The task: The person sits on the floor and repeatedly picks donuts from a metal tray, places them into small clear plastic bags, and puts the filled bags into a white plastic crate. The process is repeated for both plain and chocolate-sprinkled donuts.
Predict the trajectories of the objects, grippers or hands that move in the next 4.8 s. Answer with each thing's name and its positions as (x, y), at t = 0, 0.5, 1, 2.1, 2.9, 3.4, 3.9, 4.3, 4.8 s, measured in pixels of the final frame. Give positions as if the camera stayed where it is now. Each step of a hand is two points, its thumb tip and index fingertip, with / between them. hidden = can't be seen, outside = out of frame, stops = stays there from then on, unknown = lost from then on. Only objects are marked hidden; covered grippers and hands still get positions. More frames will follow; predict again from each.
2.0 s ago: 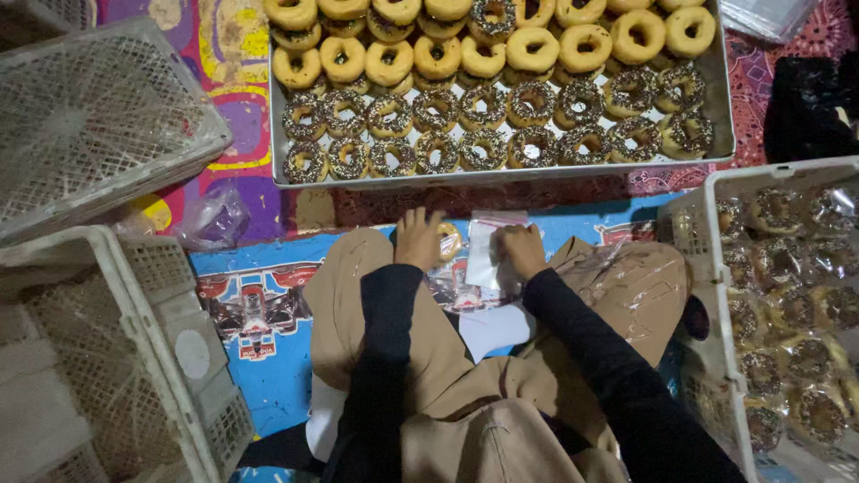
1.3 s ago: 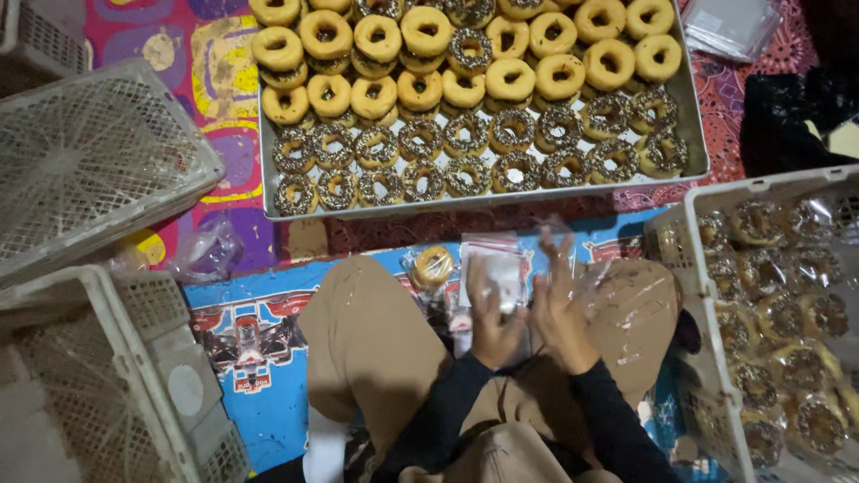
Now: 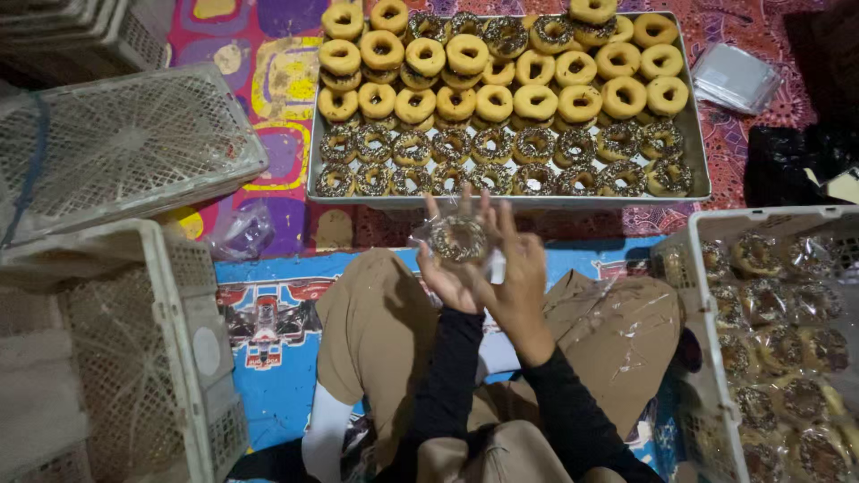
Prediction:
chocolate-sprinkled donut: (459, 239) (506, 319) (534, 319) (391, 288) (683, 356) outside outside outside outside
donut in clear wrapper: (449, 269) (449, 269) (449, 269) (449, 269) (468, 267) (465, 276) (540, 299) (531, 300) (606, 317)
small clear plastic bag: (456, 236) (503, 307) (522, 323) (392, 293) hidden hidden hidden hidden hidden
left hand: (427, 246)/(428, 200) (476, 275)/(487, 252) (516, 321)/(511, 314) (369, 294)/(361, 292) (461, 309)/(485, 271) (454, 279)/(459, 253) (532, 312)/(526, 267) (522, 325)/(544, 299) (585, 292)/(603, 303)
right hand: (472, 267)/(514, 207) (513, 315)/(496, 263) (521, 338)/(527, 322) (419, 289)/(417, 292) (662, 364)/(699, 347) outside (847, 413)/outside outside (789, 441)/(826, 420)

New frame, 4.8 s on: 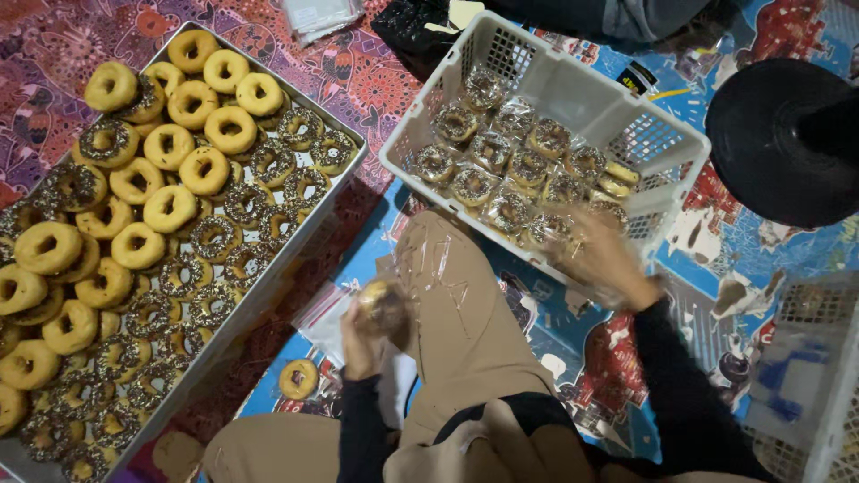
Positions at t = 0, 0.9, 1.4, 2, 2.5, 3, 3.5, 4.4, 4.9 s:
donut in clear wrapper: (381, 306) (632, 173) (568, 226) (636, 171) (624, 176) (614, 186) (614, 186) hidden hidden
donut in clear wrapper: (298, 380) (298, 380) (298, 380) (298, 380) (303, 376) (413, 299) (486, 115) hidden hidden
small clear plastic bag: hidden hidden hidden hidden hidden hidden hidden (344, 344) (356, 331)
left hand: (355, 302)/(383, 284) (344, 362)/(359, 345) (448, 300)/(439, 273) (392, 321)/(399, 319) (333, 393)/(291, 358) (401, 309)/(403, 277) (406, 352)/(409, 343) (351, 422)/(329, 420) (354, 399)/(342, 394)
right hand: (544, 252)/(547, 212) (627, 181)/(633, 159) (579, 232)/(577, 200) (640, 166)/(645, 152) (619, 161)/(630, 129) (463, 307)/(433, 249) (484, 116)/(497, 96) (355, 336)/(343, 328) (362, 327)/(350, 320)

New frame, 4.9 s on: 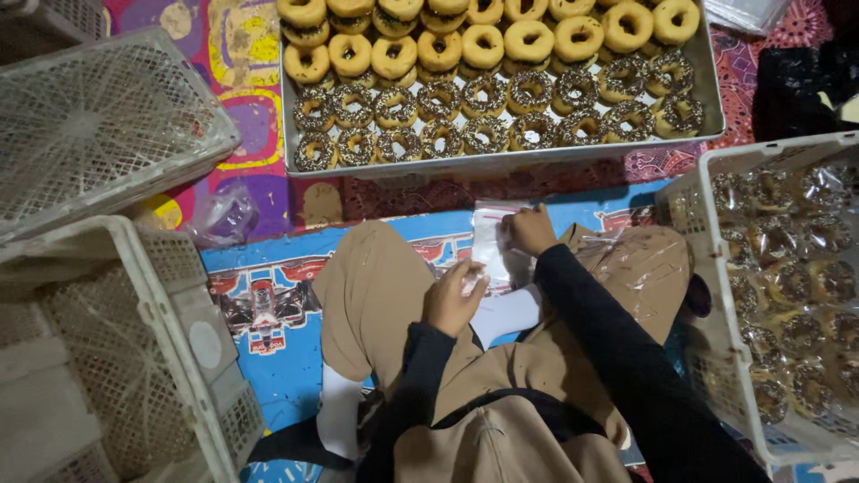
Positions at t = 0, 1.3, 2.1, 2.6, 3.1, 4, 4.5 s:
golden donut with sprinkled side: (529, 42) (529, 42) (515, 29) (493, 233) (523, 250) (481, 269) (420, 275)
small clear plastic bag: (499, 241) (575, 233) (390, 212) (466, 210) (499, 239) (500, 281) (419, 264)
left hand: (480, 281)/(475, 269) (555, 257)/(527, 209) (360, 208)/(372, 202) (430, 209)/(444, 190) (475, 229)/(458, 200) (497, 291)/(502, 281) (390, 224)/(388, 227)
right hand: (506, 244)/(505, 231) (547, 224)/(586, 177) (507, 39)/(529, 1) (498, 259)/(553, 200) (516, 252)/(531, 193) (542, 271)/(542, 260) (442, 239)/(453, 240)

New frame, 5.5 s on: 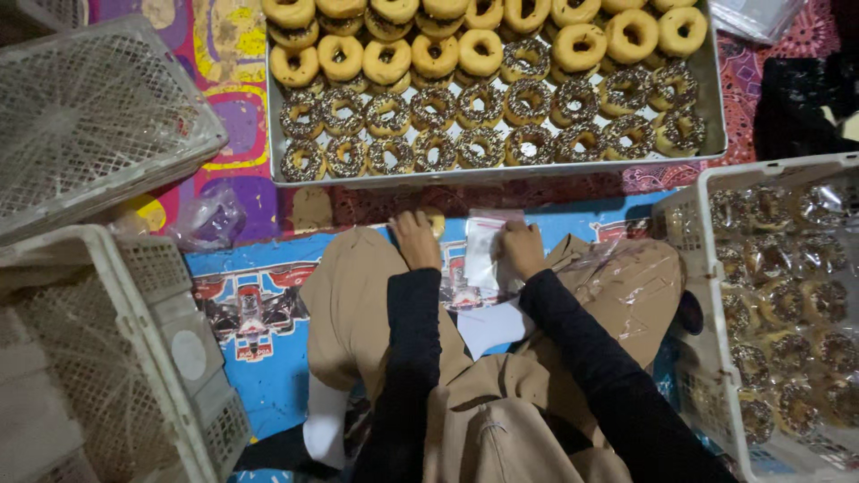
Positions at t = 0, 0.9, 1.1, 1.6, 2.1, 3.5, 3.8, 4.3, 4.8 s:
golden donut with sprinkled side: (580, 47) (580, 47) (572, 40) (512, 205) (472, 237) (427, 307) (392, 279) (393, 288) (424, 232)
small clear plastic bag: (491, 251) (454, 212) (400, 223) (437, 198) (469, 223) (423, 270) (395, 257) (398, 293) hidden
left hand: (425, 223)/(420, 212) (411, 182)/(432, 183) (367, 211)/(376, 210) (402, 187)/(419, 176) (462, 219)/(437, 171) (393, 229)/(399, 233) (357, 215)/(364, 221) (373, 296)/(371, 302) (416, 231)/(406, 223)
right hand: (499, 246)/(498, 240) (501, 185)/(490, 186) (560, 59)/(553, 45) (527, 243)/(578, 175) (484, 267)/(540, 206) (453, 274)/(452, 248) (424, 216)/(414, 224) (428, 289)/(425, 297) (507, 266)/(501, 247)

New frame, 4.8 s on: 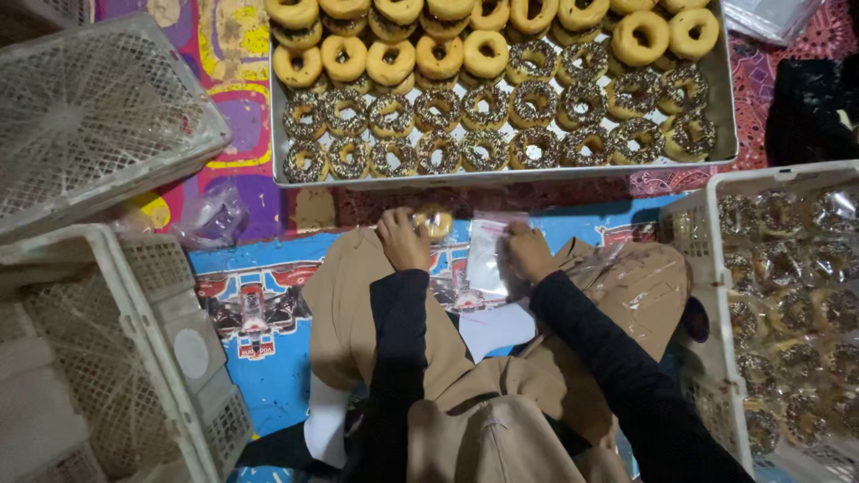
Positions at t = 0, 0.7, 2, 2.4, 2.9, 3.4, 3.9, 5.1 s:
golden donut with sprinkled side: (639, 36) (639, 36) (527, 272) (458, 231) (542, 318) (479, 295) (479, 307) (541, 322)
small clear plastic bag: (494, 251) (559, 255) (472, 234) (460, 231) (540, 302) (494, 304) (479, 307) (542, 320)
left hand: (421, 223)/(411, 215) (561, 282)/(570, 263) (432, 220)/(459, 202) (450, 226)/(430, 180) (527, 289)/(515, 278) (477, 320)/(478, 310) (407, 279)/(402, 269) (512, 288)/(536, 270)
right hand: (511, 260)/(505, 242) (541, 273)/(538, 235) (524, 297)/(590, 231) (503, 271)/(542, 212) (572, 291)/(574, 235) (532, 280)/(535, 266) (525, 221)/(523, 210) (551, 310)/(525, 283)

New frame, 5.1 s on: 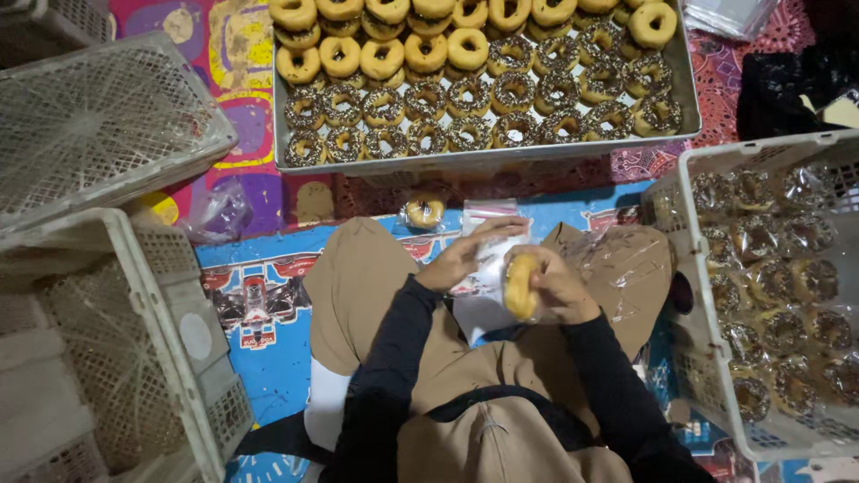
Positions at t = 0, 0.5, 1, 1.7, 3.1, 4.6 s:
golden donut with sprinkled side: hidden hidden hidden hidden (475, 234) (553, 271)
golden donut with sprinkled side: (424, 211) (424, 211) (424, 211) (424, 211) (511, 249) (758, 292)
golden donut with sprinkled side: (522, 284) (501, 278) (461, 286) (390, 288) (742, 190) (742, 190)
small clear plastic bag: (523, 284) (504, 264) (463, 273) (394, 294) hidden hidden
left hand: (494, 256)/(517, 239) (490, 241)/(498, 248) (441, 226)/(453, 240) (365, 289)/(362, 302) (487, 252)/(486, 215) (548, 253)/(569, 259)
right hand: (533, 278)/(510, 258) (550, 253)/(534, 234) (503, 269)/(493, 263) (420, 295)/(421, 290) (579, 310)/(612, 260) (731, 293)/(746, 286)

